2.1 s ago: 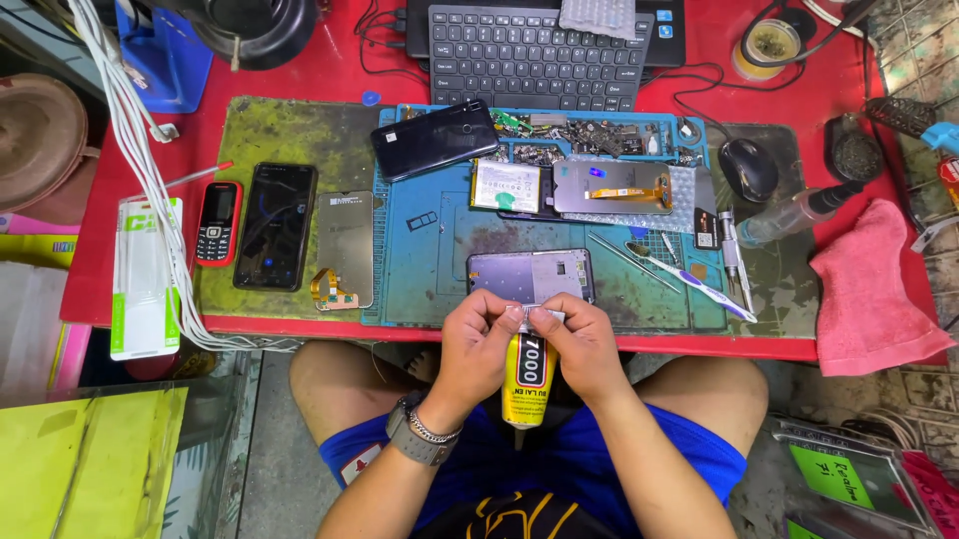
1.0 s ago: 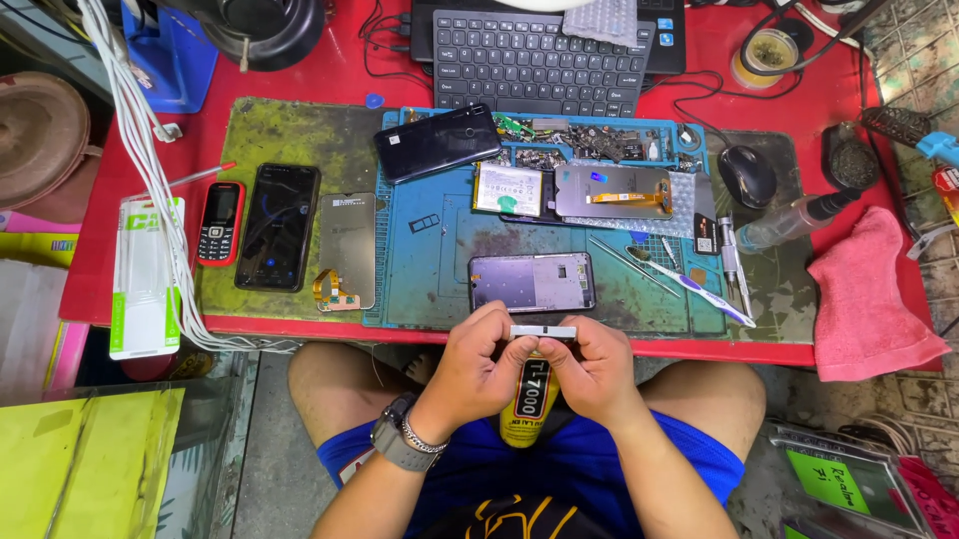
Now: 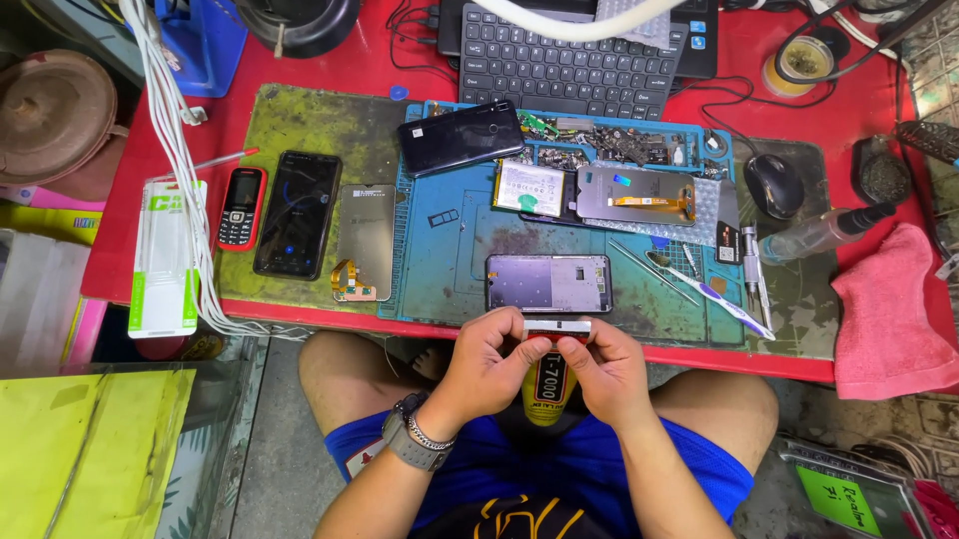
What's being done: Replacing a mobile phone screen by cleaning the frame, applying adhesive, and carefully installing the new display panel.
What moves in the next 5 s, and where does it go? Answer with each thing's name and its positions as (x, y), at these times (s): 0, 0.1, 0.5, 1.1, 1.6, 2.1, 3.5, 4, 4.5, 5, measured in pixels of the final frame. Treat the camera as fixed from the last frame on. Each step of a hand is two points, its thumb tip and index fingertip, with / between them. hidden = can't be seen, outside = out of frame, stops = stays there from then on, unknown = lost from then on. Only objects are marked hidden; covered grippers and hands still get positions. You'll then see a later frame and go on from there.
yellow T-7000 adhesive tube: (550, 376) (547, 376) (575, 385) (575, 387) (574, 389) (574, 390) (542, 402) (544, 397) (549, 379) (546, 379)
left hand: (549, 340)/(520, 356) (547, 341)/(518, 354) (425, 317)/(417, 310) (319, 278)/(277, 245) (318, 283)/(259, 243) (320, 281)/(254, 245) (538, 371)/(513, 390) (537, 364)/(507, 385) (553, 346)/(529, 360) (550, 346)/(532, 361)
right hand: (558, 335)/(565, 359) (545, 341)/(549, 350) (581, 347)/(584, 353) (587, 355)/(586, 359) (586, 358)/(584, 359) (584, 358)/(582, 358) (552, 371)/(539, 358) (550, 374)/(541, 360) (552, 340)/(549, 344) (552, 344)/(552, 353)

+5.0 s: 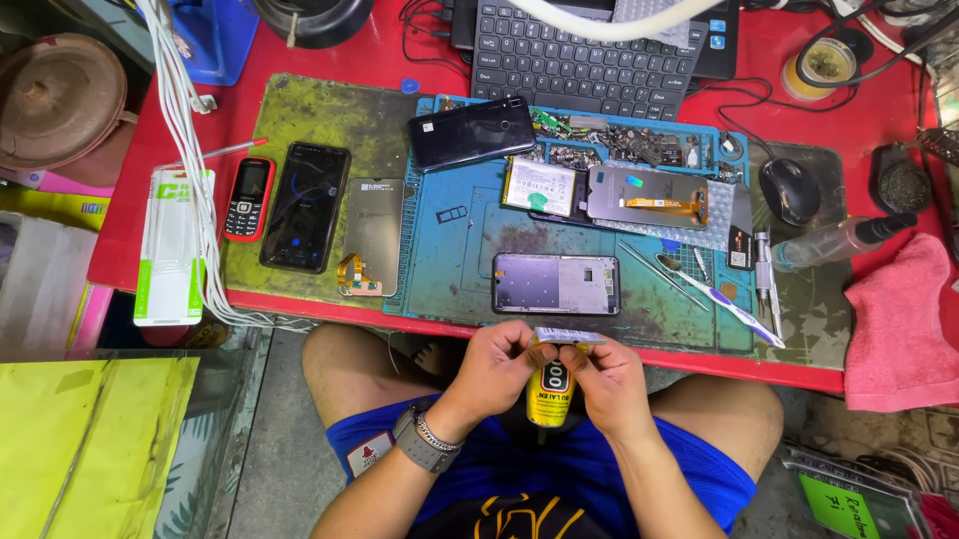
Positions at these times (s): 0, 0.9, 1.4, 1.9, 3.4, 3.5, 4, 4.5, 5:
yellow T-7000 adhesive tube: (553, 380) (562, 384) (551, 374) (548, 367) (579, 331) (578, 336) (570, 346) (585, 334) (624, 321)
small black adhesive cap: (541, 437) (565, 451) (546, 427) hidden hidden hidden hidden (539, 324) (501, 282)
left hand: (558, 347)/(539, 361) (539, 366)/(561, 325) (540, 335)/(559, 338) (558, 332)/(550, 338) (540, 322)/(536, 318) (538, 329)/(531, 322) (542, 332)/(511, 341) (547, 336)/(557, 316) (462, 264)/(469, 283)
right hand: (560, 345)/(560, 354) (569, 336)/(562, 334) (567, 333)/(554, 328) (557, 345)/(560, 337) (579, 340)/(577, 331) (580, 346)/(581, 339) (576, 358)/(569, 348) (588, 344)/(582, 331) (627, 333)/(622, 317)

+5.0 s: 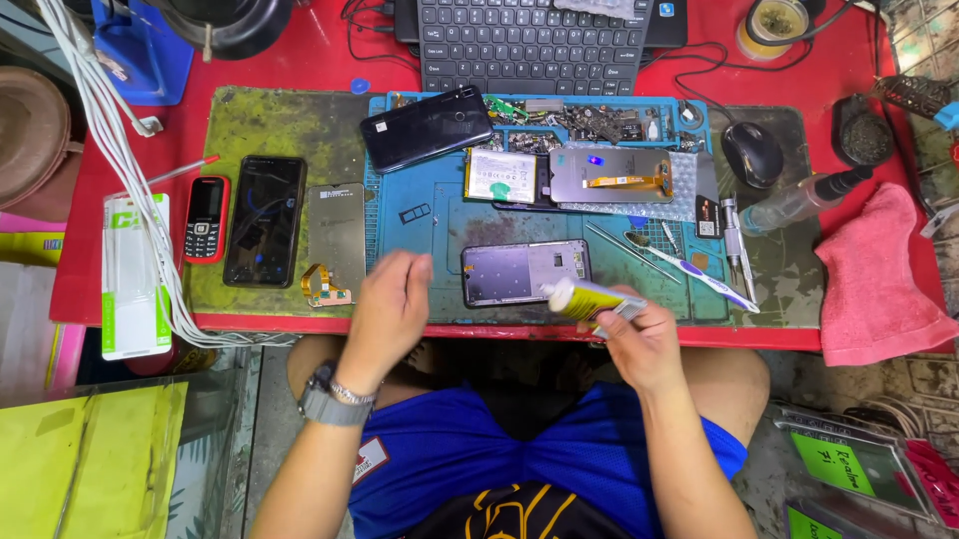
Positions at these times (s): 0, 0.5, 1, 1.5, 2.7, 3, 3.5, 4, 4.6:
yellow T-7000 adhesive tube: (593, 302) (592, 302) (563, 331) (634, 324) (580, 300) (533, 284) (526, 286) stops
small black adhesive cap: (461, 277) (439, 251) (437, 251) (437, 251) hidden hidden hidden hidden hidden
left hand: (424, 262)/(435, 280) (447, 257)/(437, 239) (512, 328)/(519, 324) (475, 306)/(443, 318) (496, 331)/(492, 237) (484, 326)/(478, 235) stops
right hand: (597, 314)/(591, 298) (596, 312)/(592, 296) (576, 343)/(567, 329) (643, 337)/(633, 318) (585, 316)/(586, 300) (540, 294)/(543, 278) (535, 291)/(535, 280) stops

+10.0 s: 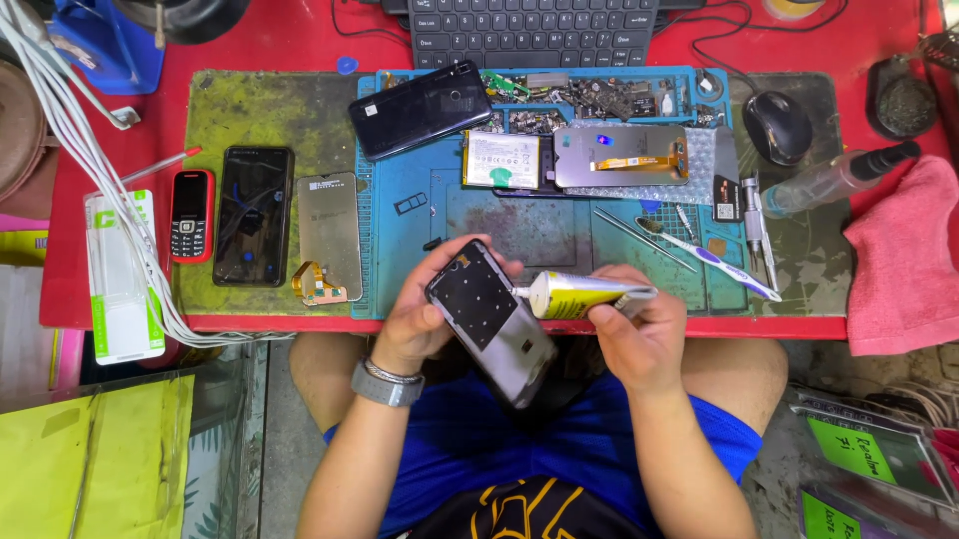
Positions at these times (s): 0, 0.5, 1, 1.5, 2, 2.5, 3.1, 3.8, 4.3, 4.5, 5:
yellow T-7000 adhesive tube: (584, 296) (577, 325) (571, 329) (567, 329) (567, 330) (570, 331) stops
screenless phone frame: (491, 322) (535, 337) (548, 347) (546, 347) (546, 346) (547, 347) (546, 347) (546, 346) (545, 338) stops
left hand: (438, 321)/(484, 234) (482, 279)/(558, 265) (510, 293)/(574, 279) (507, 294)/(571, 282) (507, 293)/(572, 281) (507, 292)/(570, 280) (504, 294)/(567, 278) (499, 295)/(577, 288) (498, 284)/(570, 270) stops
right hand: (598, 309)/(592, 291) (575, 339)/(590, 322) (571, 342)/(590, 327) (568, 341)/(584, 326) (568, 343)/(584, 328) (572, 345)/(588, 327) (575, 348)/(588, 331) (577, 349)/(585, 334) (574, 340)/(583, 325) stops

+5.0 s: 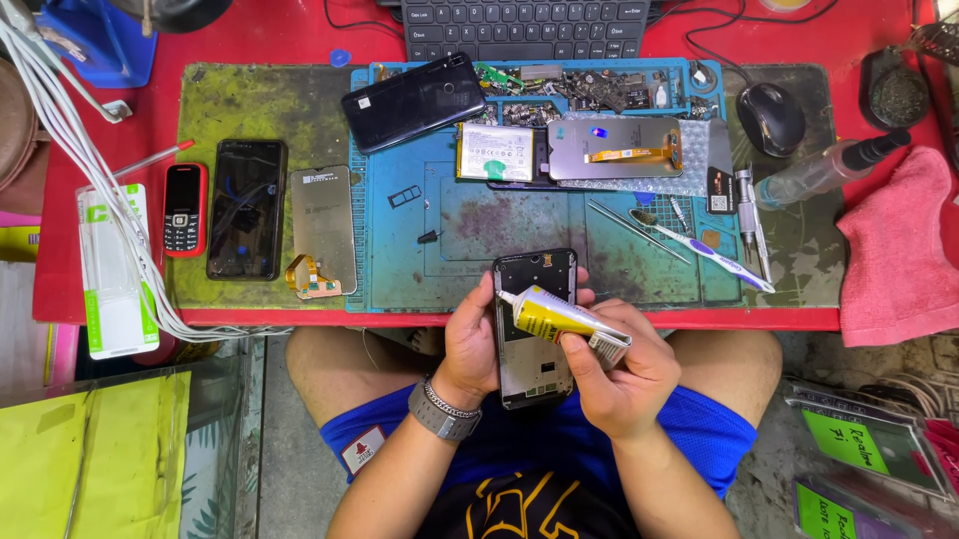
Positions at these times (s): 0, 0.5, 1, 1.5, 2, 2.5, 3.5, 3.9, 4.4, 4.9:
yellow T-7000 adhesive tube: (565, 322) (563, 326) (560, 327) (559, 331) (558, 331) (557, 333) (553, 339) (553, 340) stops
screenless phone frame: (536, 328) (533, 326) (531, 323) (530, 321) (528, 315) (525, 309) (519, 301) (518, 298) (517, 292) (515, 288)
left hand: (490, 274)/(565, 260) (488, 276)/(563, 259) (484, 276)/(561, 261) (481, 268)/(561, 255) (480, 264)/(558, 248) (478, 259)/(553, 243) (469, 251)/(545, 231) (467, 247)/(541, 227) (465, 242)/(538, 222) (460, 239)/(536, 217)
right hand: (567, 332)/(577, 318) (565, 336)/(574, 321) (562, 338)/(569, 326) (561, 339)/(568, 330) (561, 341)/(568, 331) (559, 342)/(568, 334) (555, 350)/(566, 338) stops

